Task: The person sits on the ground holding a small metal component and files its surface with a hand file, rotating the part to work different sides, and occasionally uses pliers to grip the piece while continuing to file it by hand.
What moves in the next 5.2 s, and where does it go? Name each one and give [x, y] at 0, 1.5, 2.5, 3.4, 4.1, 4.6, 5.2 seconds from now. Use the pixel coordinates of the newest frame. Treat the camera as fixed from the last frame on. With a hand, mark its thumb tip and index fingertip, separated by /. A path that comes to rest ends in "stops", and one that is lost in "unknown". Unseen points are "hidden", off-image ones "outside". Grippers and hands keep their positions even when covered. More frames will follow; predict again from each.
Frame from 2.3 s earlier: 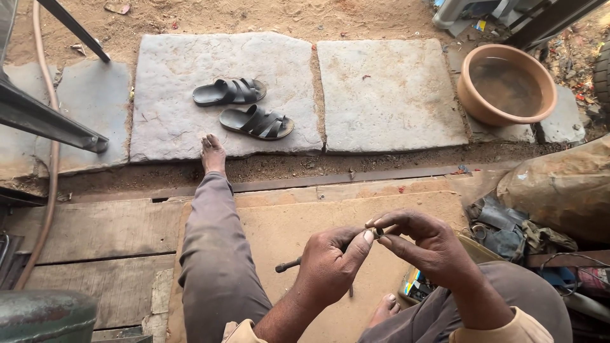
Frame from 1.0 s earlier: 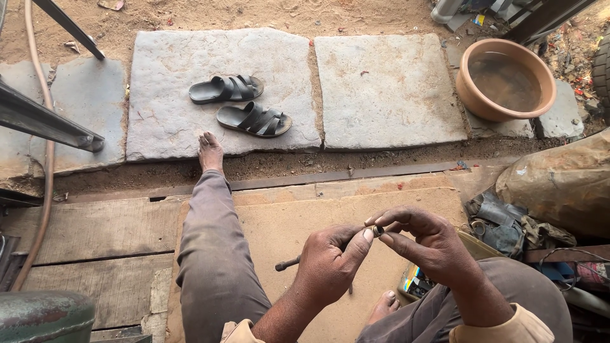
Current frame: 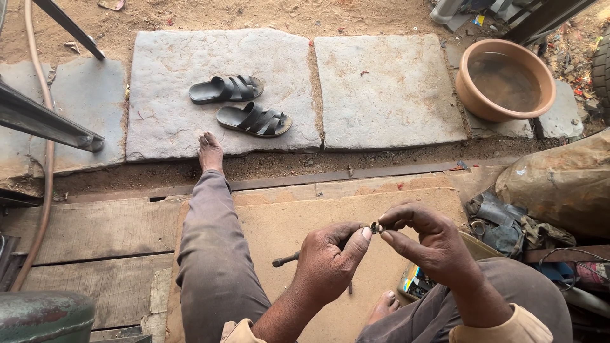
metal rod tool with brass head and grey grip: [373, 229] [369, 230] [370, 231] [367, 229] [356, 234] stops
left hand: [367, 234]/[366, 233] [372, 242]/[373, 234] [373, 242]/[375, 233] [370, 240]/[371, 231] [358, 246]/[359, 232] [360, 245]/[360, 230] [364, 246]/[365, 232]
right hand: [388, 237]/[384, 223] [386, 238]/[379, 225] [388, 237]/[377, 223] [382, 237]/[374, 222] [372, 241]/[363, 227] stops

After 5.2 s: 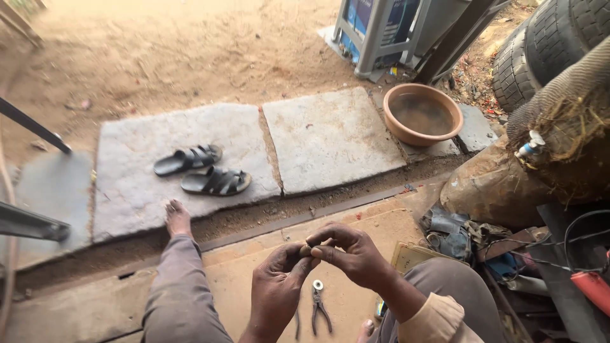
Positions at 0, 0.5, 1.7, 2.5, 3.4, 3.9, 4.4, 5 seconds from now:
metal rod tool with brass head and grey grip: [305, 251] [326, 239] [312, 255] [312, 255] [313, 256] stops
left hand: [311, 259]/[312, 248] [334, 252]/[329, 239] [308, 256]/[321, 246] [305, 255]/[314, 246] [307, 258]/[317, 250] [310, 259]/[317, 250] [311, 260]/[316, 247] [314, 264]/[313, 244]
right hand: [316, 253]/[310, 243] [345, 231]/[329, 223] [327, 248]/[315, 241] [325, 249]/[315, 244] [327, 251]/[318, 245] [327, 252]/[318, 245] [329, 252]/[320, 246] [331, 253]/[323, 245]

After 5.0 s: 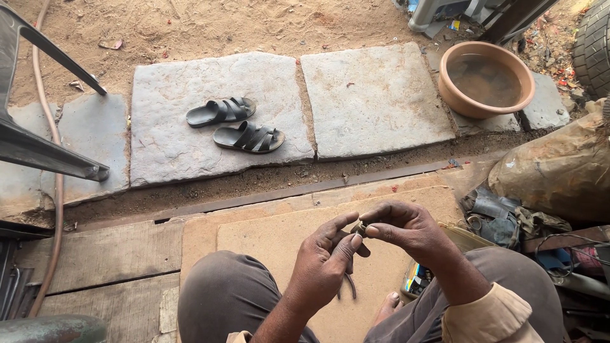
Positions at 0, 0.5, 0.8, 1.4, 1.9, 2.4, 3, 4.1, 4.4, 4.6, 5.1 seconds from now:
metal rod tool with brass head and grey grip: [358, 231] [357, 230] [354, 229] [355, 230] [345, 225] [338, 229] [349, 226] [314, 252] [314, 253] stops
shiny metal washer: hidden hidden hidden hidden hidden hidden hidden [369, 208] [367, 226] stops
left hand: [356, 239]/[355, 217] [360, 242]/[355, 215] [359, 241]/[354, 216] [362, 243]/[362, 228] [353, 234]/[351, 211] [338, 230]/[351, 218] [344, 224]/[360, 212] [353, 229]/[358, 213] [357, 235]/[361, 220] [358, 235]/[362, 221] [362, 238]/[366, 223]
right hand: [374, 229]/[365, 219] [375, 231]/[368, 220] [373, 230]/[365, 216] [373, 230]/[364, 222] [376, 195]/[367, 193] [356, 252]/[355, 250] unknown

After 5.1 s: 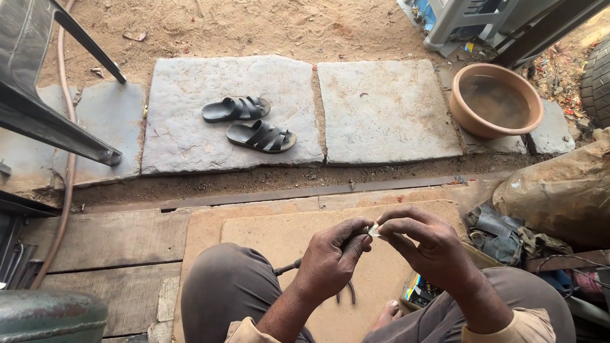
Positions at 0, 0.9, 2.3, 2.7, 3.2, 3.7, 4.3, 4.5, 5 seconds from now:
metal rod tool with brass head and grey grip: [319, 253] [313, 254] [307, 249] [304, 248] [298, 237] [307, 251] [303, 253] stops
shiny metal washer: [375, 231] [378, 232] [379, 230] [379, 229] [379, 227] [389, 219] [375, 233] stops
right hand: [383, 239]/[380, 231] [383, 240]/[383, 233] [383, 239]/[383, 234] [386, 234]/[383, 232] [388, 224]/[386, 228] [397, 227]/[389, 219] [380, 241]/[375, 228] stops

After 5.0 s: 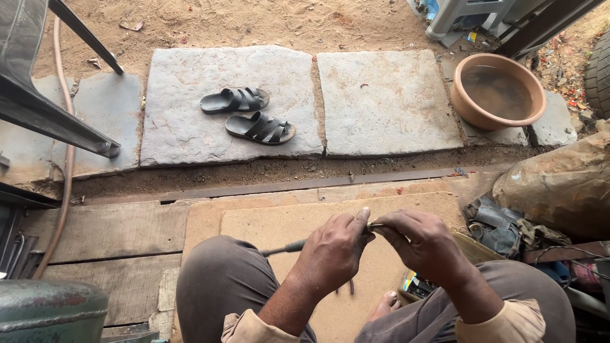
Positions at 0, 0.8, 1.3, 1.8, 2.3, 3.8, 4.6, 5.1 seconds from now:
metal rod tool with brass head and grey grip: [301, 245] [285, 245] [286, 246] [285, 246] [288, 245] [284, 251] [281, 248] [279, 250]
shiny metal washer: [377, 226] [369, 230] [369, 233] [366, 231] [370, 228] [375, 244] stops
left hand: [367, 237]/[363, 211] [359, 246]/[343, 242] [357, 246]/[341, 243] [343, 240]/[341, 239] [347, 233]/[347, 226] [367, 265]/[349, 255] stops
right hand: [377, 233]/[378, 225] [369, 236]/[371, 238] [366, 235]/[372, 244] [366, 229]/[366, 242] [375, 220]/[371, 231] [376, 253]/[373, 246] [370, 249]/[369, 249] [376, 250]/[371, 245]

